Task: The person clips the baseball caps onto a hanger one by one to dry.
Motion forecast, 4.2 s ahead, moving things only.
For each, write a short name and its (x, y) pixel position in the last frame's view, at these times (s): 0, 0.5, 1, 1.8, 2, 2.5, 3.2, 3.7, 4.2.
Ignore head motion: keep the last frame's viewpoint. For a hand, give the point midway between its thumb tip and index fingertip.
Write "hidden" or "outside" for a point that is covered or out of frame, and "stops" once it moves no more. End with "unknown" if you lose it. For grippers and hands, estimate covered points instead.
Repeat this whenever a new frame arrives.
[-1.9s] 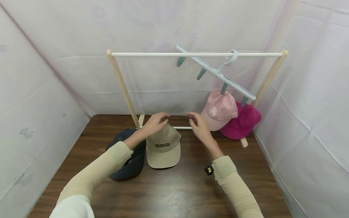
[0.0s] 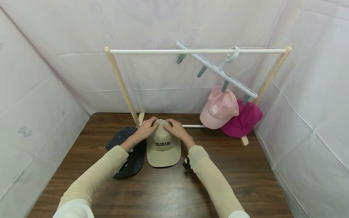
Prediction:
beige Colorado baseball cap: (164, 144) (164, 144) (165, 143) (167, 139) (168, 138) (169, 137) (172, 134) (176, 132) (179, 131)
left hand: (155, 121) (156, 123) (157, 123) (160, 118) (161, 117) (165, 115) (170, 112) (174, 109) (179, 107)
right hand: (159, 122) (159, 124) (160, 123) (163, 118) (165, 117) (169, 116) (173, 113) (178, 110) (183, 109)

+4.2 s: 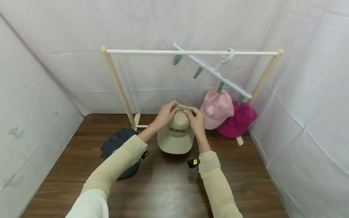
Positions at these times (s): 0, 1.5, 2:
beige Colorado baseball cap: (176, 131) (184, 122) (186, 114)
left hand: (176, 108) (186, 96) (191, 87)
right hand: (180, 109) (191, 98) (196, 90)

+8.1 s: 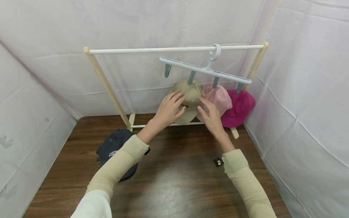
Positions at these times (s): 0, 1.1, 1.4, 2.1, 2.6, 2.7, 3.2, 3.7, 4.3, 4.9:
left hand: (182, 102) (171, 114) (170, 115) (167, 115) (164, 113) (164, 113) (158, 114) (152, 115) (145, 117) (137, 122)
right hand: (194, 102) (184, 113) (180, 115) (170, 113) (167, 113) (167, 113) (162, 114) (157, 114) (153, 117) (148, 121)

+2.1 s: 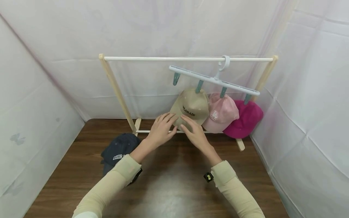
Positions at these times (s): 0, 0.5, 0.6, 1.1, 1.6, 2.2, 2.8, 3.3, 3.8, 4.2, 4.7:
left hand: (173, 122) (171, 120) (170, 120) (165, 121) (158, 121) (151, 123) (143, 127) (139, 128) (133, 130) (130, 129) (124, 130)
right hand: (176, 121) (174, 120) (173, 120) (168, 121) (164, 121) (160, 123) (154, 127) (149, 129) (143, 131) (138, 132) (133, 134)

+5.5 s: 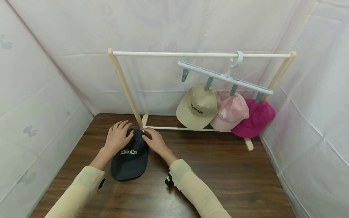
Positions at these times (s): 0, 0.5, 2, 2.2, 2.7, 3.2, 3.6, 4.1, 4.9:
navy Colorado baseball cap: (130, 154) (130, 154) (130, 155) (131, 155) (131, 156) (133, 154) (136, 151) (142, 148) (162, 140)
left hand: (127, 128) (125, 129) (125, 132) (125, 132) (126, 132) (128, 128) (132, 124) (137, 121) (158, 112)
right hand: (138, 132) (138, 132) (136, 134) (136, 135) (134, 135) (136, 131) (139, 129) (144, 125) (164, 116)

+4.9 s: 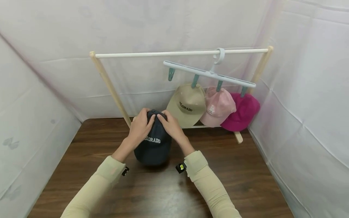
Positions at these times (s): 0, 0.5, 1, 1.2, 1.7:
navy Colorado baseball cap: (153, 139) (160, 132) (162, 126) (163, 122) (164, 115)
left hand: (148, 113) (155, 106) (156, 98) (158, 94) (162, 86)
right hand: (153, 116) (161, 109) (165, 102) (167, 98) (171, 91)

